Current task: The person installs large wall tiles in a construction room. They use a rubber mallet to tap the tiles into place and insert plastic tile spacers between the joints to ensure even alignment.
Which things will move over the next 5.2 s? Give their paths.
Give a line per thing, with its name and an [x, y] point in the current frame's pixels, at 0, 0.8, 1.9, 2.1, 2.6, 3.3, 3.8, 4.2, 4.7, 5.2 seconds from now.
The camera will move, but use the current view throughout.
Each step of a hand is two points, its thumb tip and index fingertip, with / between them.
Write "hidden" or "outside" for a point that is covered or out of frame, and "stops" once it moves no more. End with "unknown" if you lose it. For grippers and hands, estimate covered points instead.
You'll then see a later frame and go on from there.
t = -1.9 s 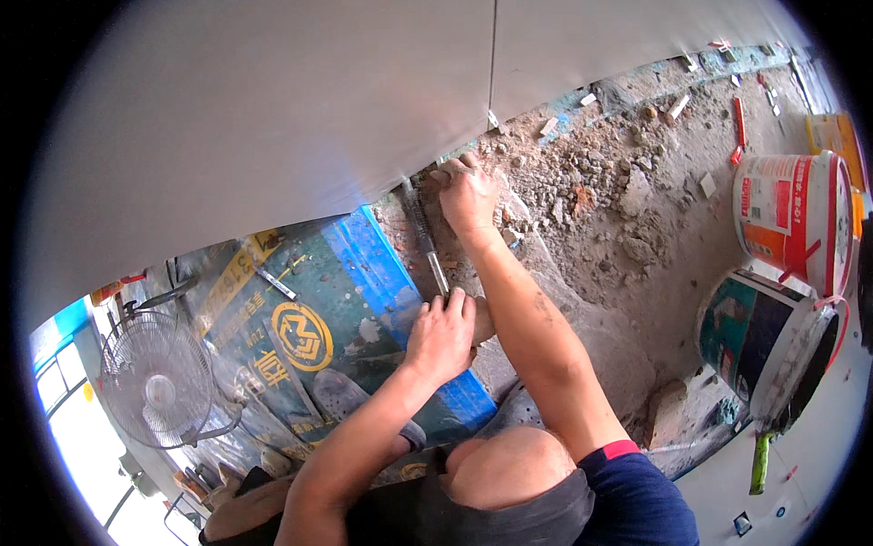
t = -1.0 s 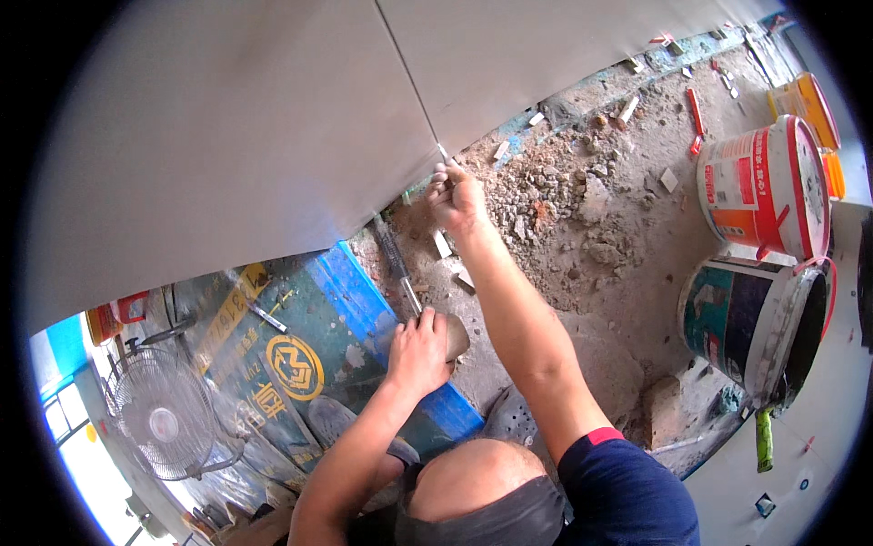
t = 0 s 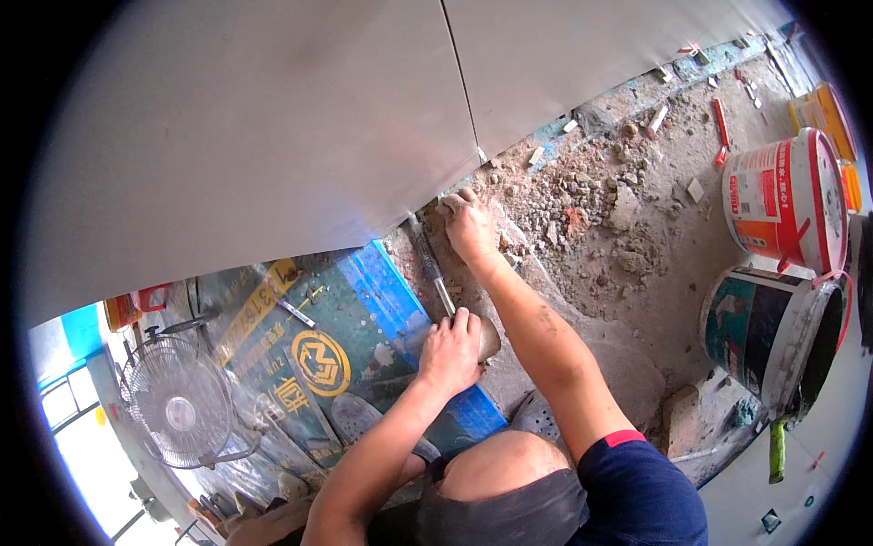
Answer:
left hand: [474, 361]/[471, 326] [473, 362]/[471, 325] [473, 361]/[470, 321] [473, 361]/[470, 323] [475, 360]/[471, 322] [483, 375]/[479, 334] [472, 336]/[476, 320] unknown
right hand: [446, 209]/[444, 204] [449, 211]/[444, 205] [482, 176]/[477, 163] [480, 174]/[476, 161] [481, 171]/[478, 162] [494, 218]/[487, 212] [546, 309]/[549, 303] [738, 274]/[711, 256] [844, 269]/[810, 237] [730, 387]/[699, 356]

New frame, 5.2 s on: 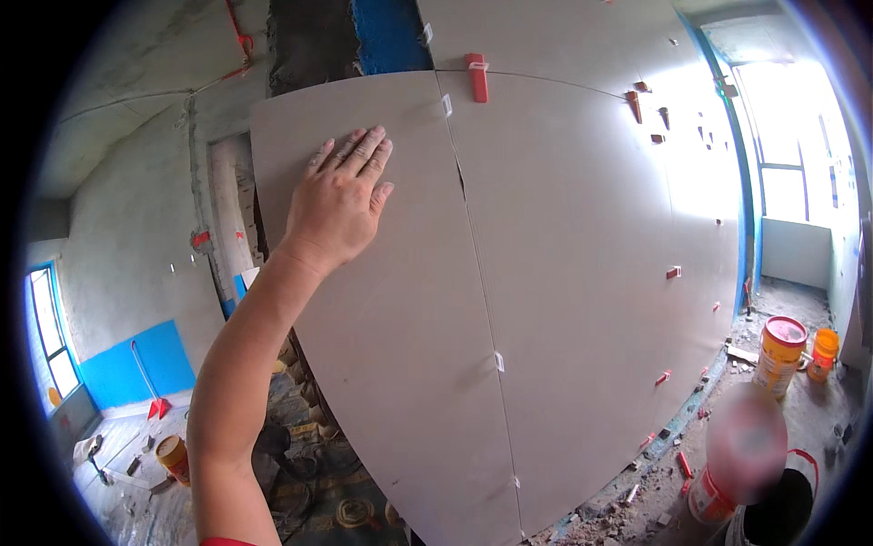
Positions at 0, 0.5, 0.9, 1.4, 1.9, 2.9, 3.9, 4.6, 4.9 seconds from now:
white rubber mallet: hidden [487, 349] [421, 211] [452, 202] [443, 213] [400, 190] [429, 160] [457, 405] [454, 374]
left hand: [387, 182]/[387, 139] [345, 131]/[355, 96] [334, 132]/[353, 98] [340, 133]/[359, 97] [356, 130]/[367, 93] [331, 115]/[256, 130] [324, 116]/[251, 132] [327, 113]/[261, 133] [321, 112]/[268, 128]
right hand: outside [504, 412]/[501, 366] [443, 264]/[439, 208] [469, 258]/[471, 196] [481, 272]/[468, 220] [456, 244]/[444, 176] [473, 214]/[456, 166] [508, 443]/[490, 397] [500, 428]/[486, 379]

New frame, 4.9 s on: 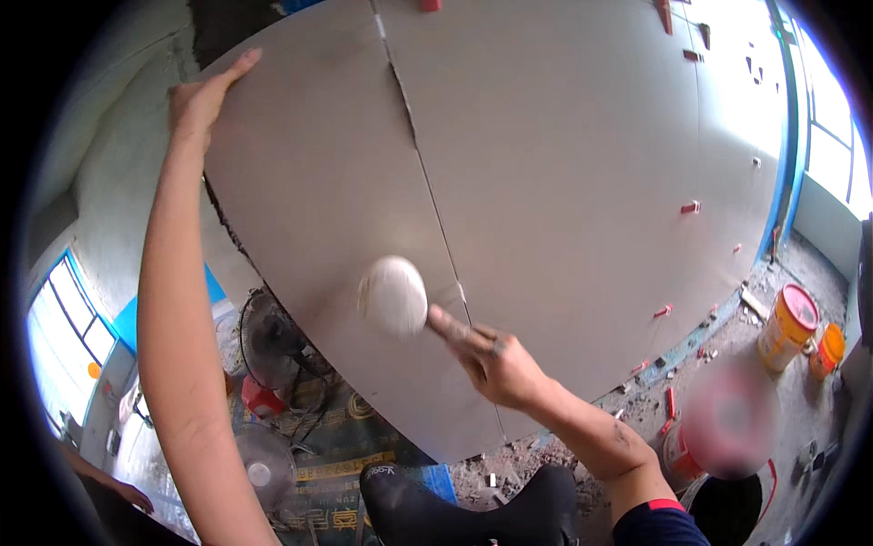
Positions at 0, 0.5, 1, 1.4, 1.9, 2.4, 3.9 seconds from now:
white rubber mallet: [412, 307] [445, 395] [474, 347] [450, 374] [484, 397] [547, 409] outside
left hand: [258, 60]/[219, 83] [251, 56]/[219, 82] [396, 200]/[390, 137] [416, 267]/[439, 216] [438, 265]/[454, 217] [377, 167]/[372, 125] [298, 54]/[259, 33]
right hand: [457, 360]/[438, 318] [464, 388]/[470, 368] [487, 361]/[503, 357] [472, 385]/[494, 379] [506, 409]/[518, 415] [548, 440]/[545, 429] outside

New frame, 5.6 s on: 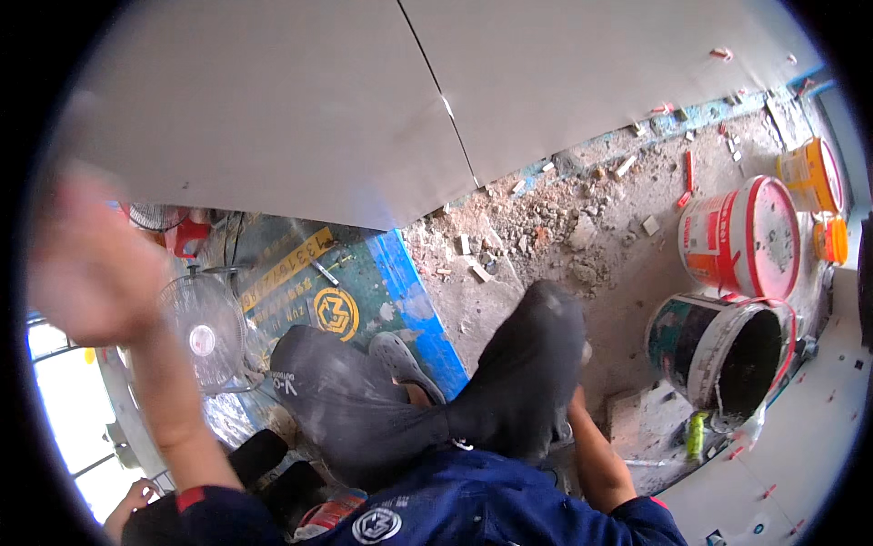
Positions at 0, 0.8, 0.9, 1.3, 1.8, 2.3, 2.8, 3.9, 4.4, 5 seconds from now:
white rubber mallet: [587, 355] [556, 358] [557, 358] [557, 358] [441, 308] [418, 279] [430, 271] [439, 260] stops
left hand: [125, 197]/[122, 165] [445, 213]/[438, 217] [445, 213]/[439, 217] [443, 227]/[437, 225] [463, 350]/[483, 314] [437, 347]/[448, 305] [453, 327]/[452, 292] stops
right hand: [556, 377]/[560, 381] [554, 383]/[560, 395] [554, 383]/[560, 395] [563, 381]/[566, 382] [477, 348]/[479, 327] [474, 310]/[461, 303] [463, 301]/[459, 292] [441, 217]/[447, 214] stops

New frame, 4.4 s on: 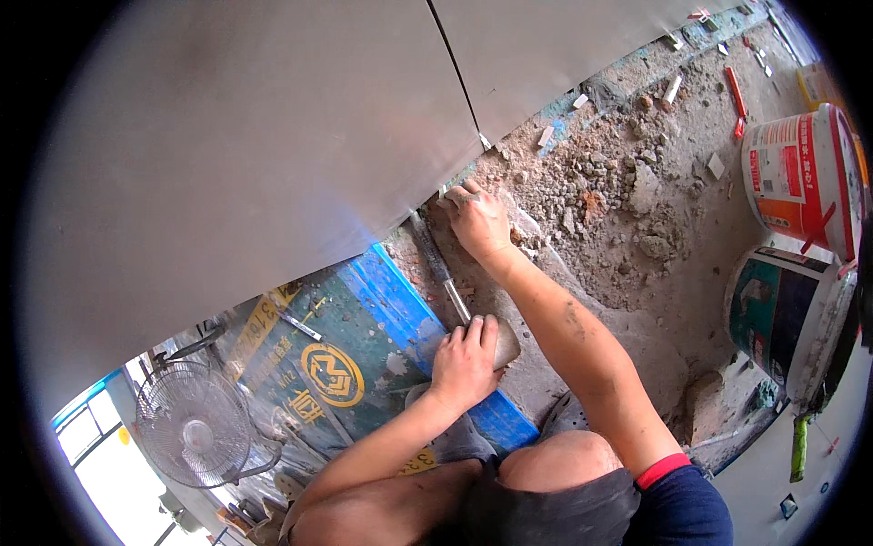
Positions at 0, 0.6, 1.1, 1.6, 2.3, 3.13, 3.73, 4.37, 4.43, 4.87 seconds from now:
white rubber mallet: [460, 306] [460, 306] [459, 306] [459, 307] [458, 304] [477, 328] [652, 338] [684, 346] stops
left hand: [496, 365]/[490, 319] [496, 366]/[491, 319] [500, 367]/[491, 318] [493, 365]/[489, 320] [501, 371]/[491, 317] [506, 388]/[501, 337] [520, 406]/[538, 379] [539, 397]/[549, 395] [547, 398]/[554, 397] [496, 347]/[499, 341]
right hand: [448, 203]/[448, 202] [450, 203]/[449, 202] [446, 201]/[450, 199] [446, 201]/[452, 199] [482, 167]/[477, 158] [492, 266]/[493, 267] [652, 321]/[645, 328] [659, 293]/[666, 287] [675, 278]/[683, 275] [719, 185]/[723, 192]

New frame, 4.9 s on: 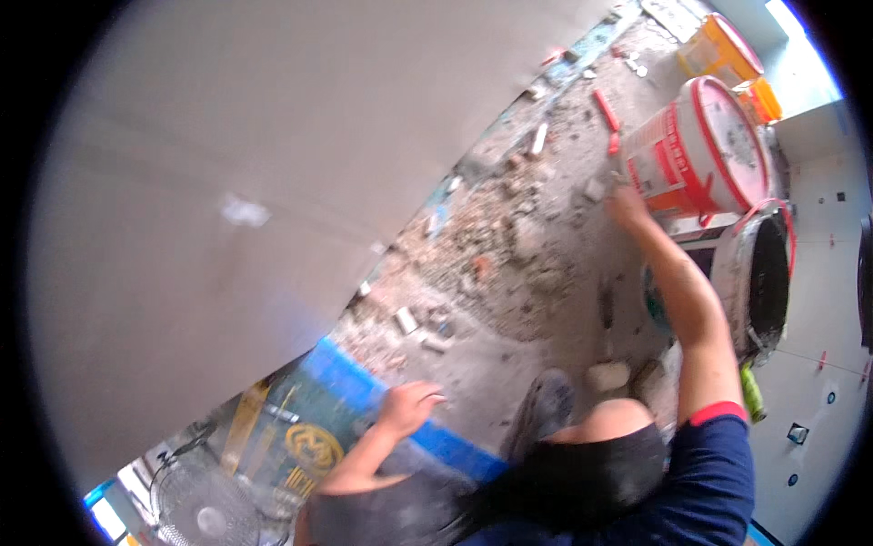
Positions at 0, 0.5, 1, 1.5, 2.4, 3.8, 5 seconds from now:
red plastic tile wedge: [614, 142] [559, 176] [469, 234] [368, 263] [371, 254] [377, 250] [376, 242]
left hand: [434, 399]/[436, 394] [413, 437]/[411, 437] [448, 397]/[446, 392] [464, 428]/[460, 415] [446, 426]/[439, 415] [439, 411]/[429, 400] [274, 398]/[281, 404]
right hand: [601, 199]/[608, 202] [593, 141]/[596, 152] [480, 236]/[482, 235] [362, 272]/[362, 278] [394, 253]/[365, 264] [375, 254]/[368, 261] [419, 242]/[422, 229]

